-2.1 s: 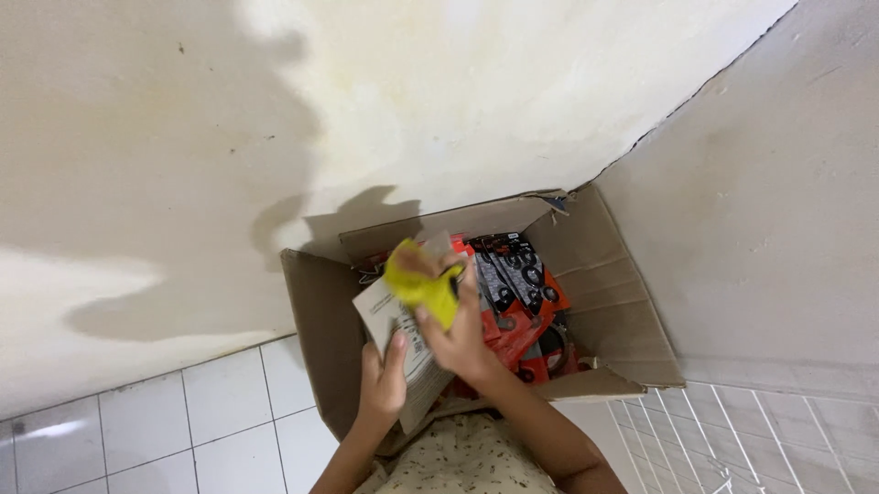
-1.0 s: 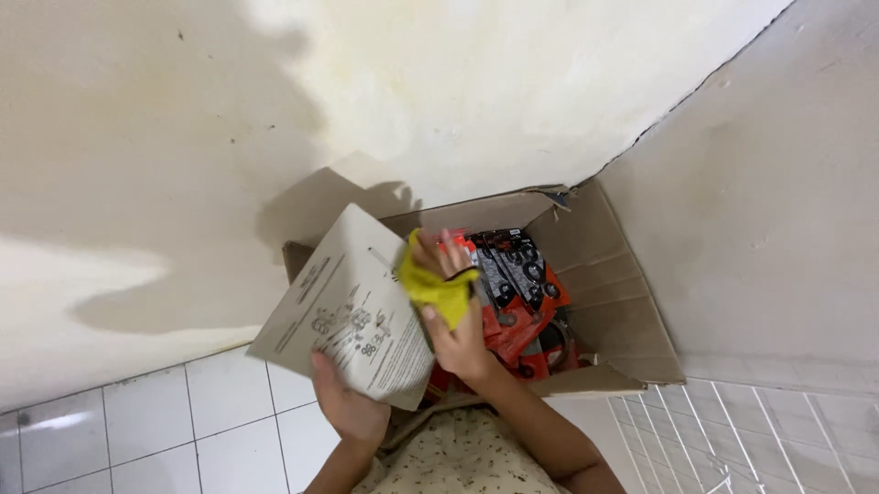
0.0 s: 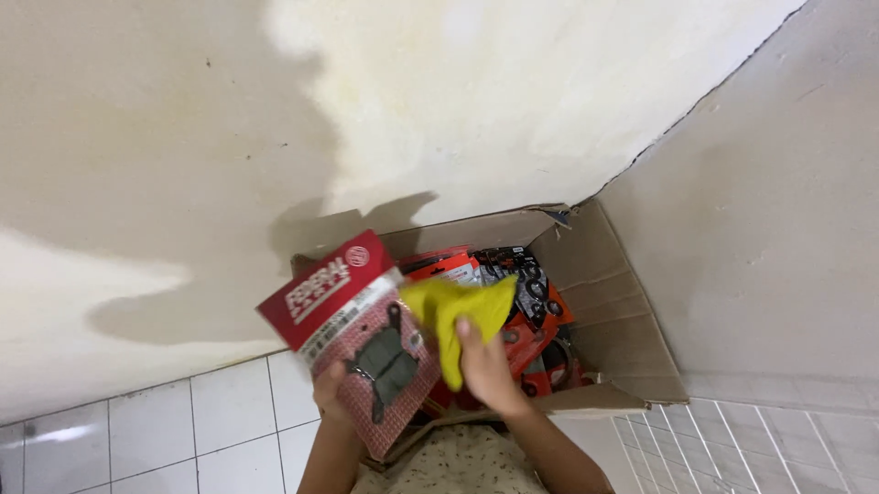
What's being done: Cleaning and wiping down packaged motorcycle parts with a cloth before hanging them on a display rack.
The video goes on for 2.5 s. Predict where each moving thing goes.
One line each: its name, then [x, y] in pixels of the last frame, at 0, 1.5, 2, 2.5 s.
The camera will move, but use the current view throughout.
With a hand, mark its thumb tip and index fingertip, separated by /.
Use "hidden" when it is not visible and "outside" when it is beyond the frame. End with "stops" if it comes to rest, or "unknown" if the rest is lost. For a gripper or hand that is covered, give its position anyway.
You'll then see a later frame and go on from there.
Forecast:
yellow cloth with black trim: [457, 316] [389, 364] [349, 322] [308, 281]
red Federal brake pad package: [354, 340] hidden hidden [347, 394]
right hand: [452, 335]/[440, 327] [390, 401]/[377, 366] [367, 441]/[363, 391] [426, 362]/[398, 326]

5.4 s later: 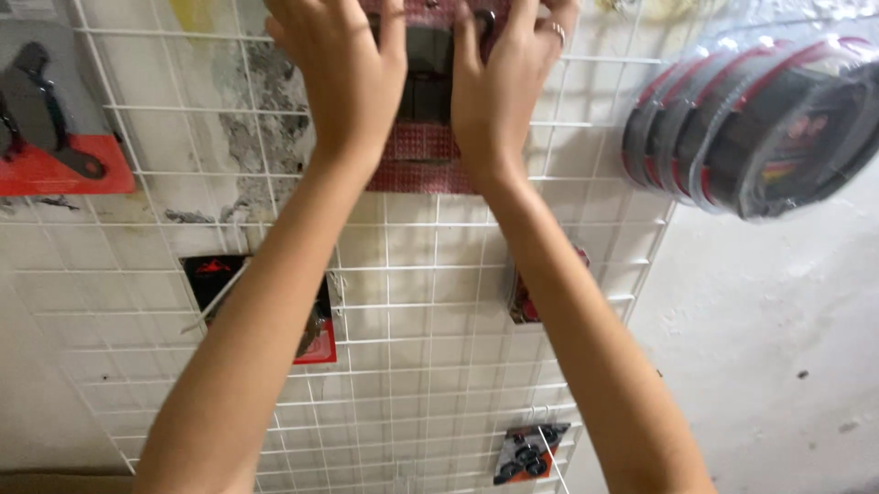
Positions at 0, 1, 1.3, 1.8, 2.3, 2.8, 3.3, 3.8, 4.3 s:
yellow cloth with black trim: [282, 293] [282, 293] [282, 293] [469, 303] [435, 414] [416, 374] [425, 406] [462, 421] [473, 386]
left hand: outside [357, 51]/[370, 55] [413, 181]/[416, 171] [415, 343]/[415, 329] [438, 427]/[434, 402] [422, 430]/[376, 357] [421, 444]/[431, 407] [385, 452]/[383, 424] [390, 421]/[375, 415]
right hand: [456, 8]/outside [531, 43]/[520, 58] [454, 159]/[437, 166] [472, 316]/[465, 297] [452, 427]/[457, 418] [475, 418]/[456, 409] [472, 441]/[460, 437] [567, 385]/[560, 359] [568, 389]/[567, 382]

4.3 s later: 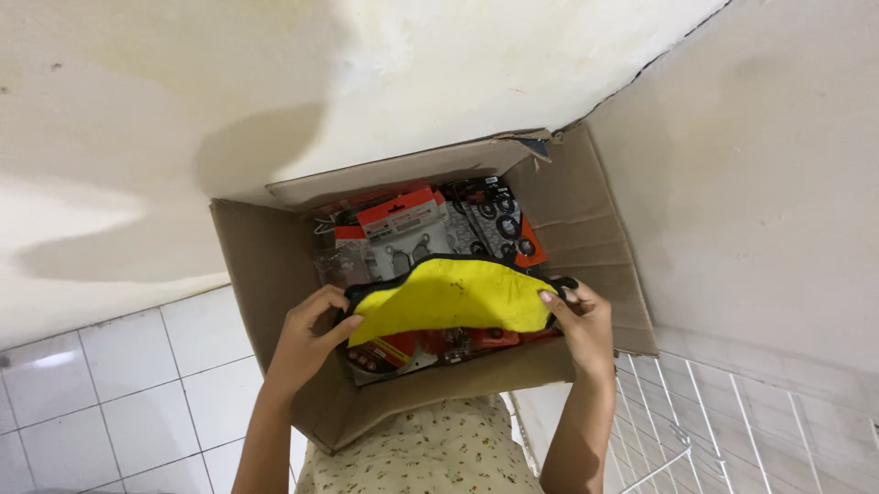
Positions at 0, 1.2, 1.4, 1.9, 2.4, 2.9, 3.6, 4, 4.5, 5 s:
yellow cloth with black trim: [450, 298] [445, 308] [446, 307] [448, 305] [444, 322] [453, 317] [406, 298] [411, 344] [408, 350] [425, 344]
left hand: [359, 318]/[343, 312] [343, 315]/[338, 310] [334, 320]/[327, 314] [336, 316]/[330, 286] [342, 309]/[342, 299] [338, 331]/[345, 309] [412, 352]/[386, 328] [393, 363]/[394, 333] [369, 355]/[374, 325] [371, 337]/[383, 309]
right hand: [544, 295]/[543, 289] [552, 314]/[548, 297] [561, 308]/[555, 296] [556, 305]/[554, 290] [546, 297]/[545, 300] [563, 303]/[565, 292] [423, 355]/[414, 341] [447, 327]/[438, 328] [460, 357]/[470, 333] [483, 305]/[478, 276]

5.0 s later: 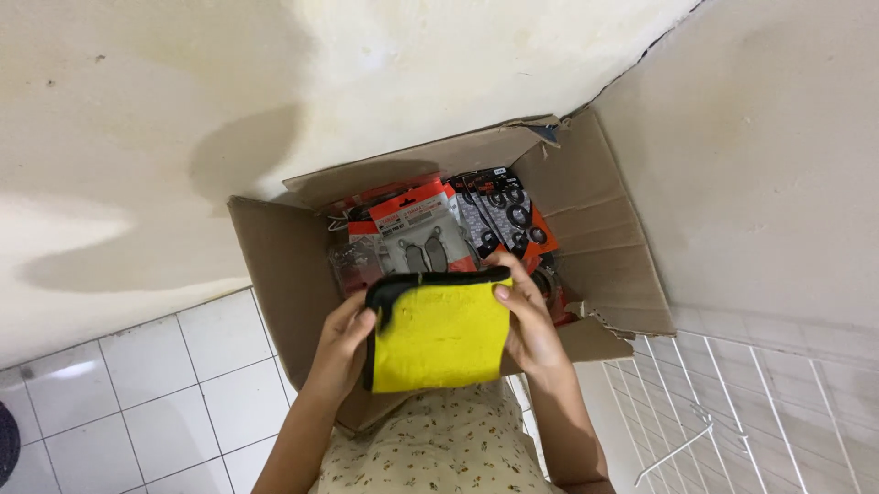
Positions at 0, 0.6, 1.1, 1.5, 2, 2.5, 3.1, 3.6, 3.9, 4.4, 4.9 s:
yellow cloth with black trim: [437, 331] [411, 282] [404, 283] [415, 281] [426, 315] [425, 348] [470, 323] [470, 311] [472, 307] [471, 303] [464, 299]
orange brake pad package with plain white back: [423, 240] [423, 240] [423, 240] [423, 240] [423, 240] [423, 240] [423, 240] [423, 240] [423, 240] [423, 240] [442, 224]
left hand: [384, 327]/[393, 301] [418, 336]/[348, 254] [405, 336]/[335, 257] [407, 324]/[354, 277] [301, 315]/[371, 282] [386, 335]/[385, 337] [397, 376]/[422, 361] [413, 288]/[423, 249] [402, 211]/[397, 191] [457, 239]/[404, 213] [447, 253]/[396, 218]
right hand: [492, 291]/[486, 264] [506, 310]/[460, 277] [458, 303]/[437, 276] [443, 313]/[474, 268] [450, 333]/[476, 262] [465, 333]/[460, 338] [480, 320]/[459, 288] [480, 336]/[481, 295] [477, 332]/[480, 287] [478, 325]/[477, 287] [470, 322]/[471, 278]

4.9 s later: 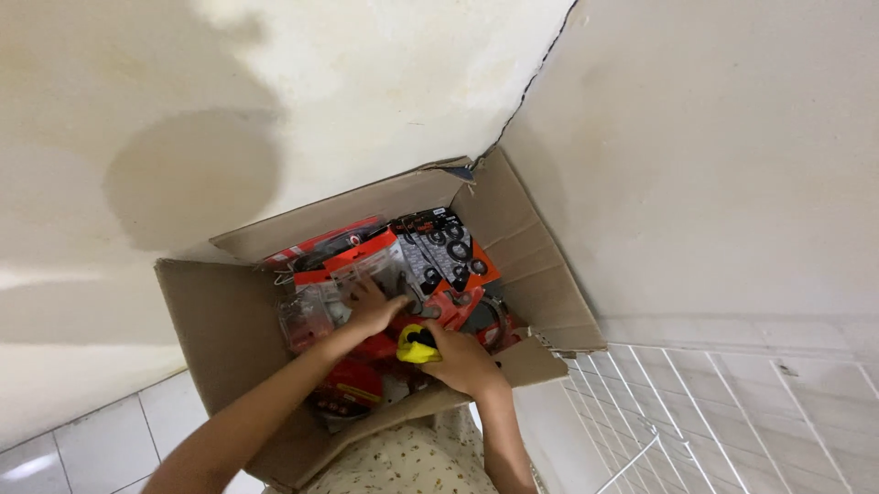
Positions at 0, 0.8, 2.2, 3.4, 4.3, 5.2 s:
yellow cloth with black trim: [418, 344] [436, 334] [366, 363] [410, 310] [424, 304] [444, 322]
orange brake pad package with plain white back: [375, 279] [309, 300] [313, 313] [377, 353] [374, 359] [380, 362]
left hand: [409, 299]/[356, 270] [310, 325]/[299, 304] [306, 347]/[307, 315] [387, 361]/[388, 328] [386, 361]/[372, 311] [375, 362]/[369, 318]
right hand: [425, 367]/[423, 323] [425, 330]/[435, 299] [363, 368]/[370, 351] [383, 316]/[387, 298] [416, 284]/[427, 260] [441, 303]/[449, 287]

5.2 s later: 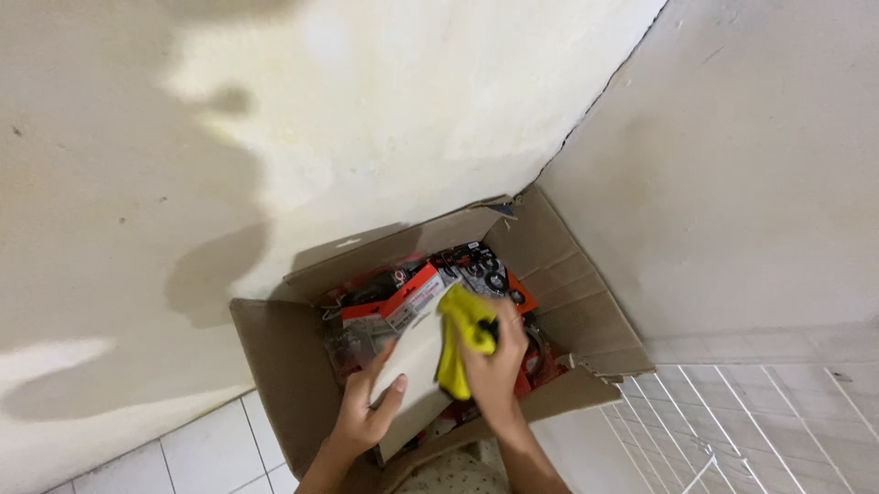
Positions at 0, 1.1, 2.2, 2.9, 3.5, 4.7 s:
yellow cloth with black trim: [464, 336] [396, 430] [448, 355] [436, 344] [404, 360] [409, 331]
orange brake pad package with plain white back: [415, 368] [360, 327] [345, 328] [359, 338] [394, 352] [403, 368]
left hand: [398, 378]/[390, 336] [334, 355]/[296, 337] [321, 352]/[287, 331] [318, 354]/[315, 336] [333, 363]/[356, 328] [396, 375]/[367, 325]
right hand: [461, 318]/[468, 303] [394, 409]/[399, 397] [416, 393]/[419, 386] [414, 357]/[414, 339] [398, 343]/[402, 316] [392, 330]/[394, 295]

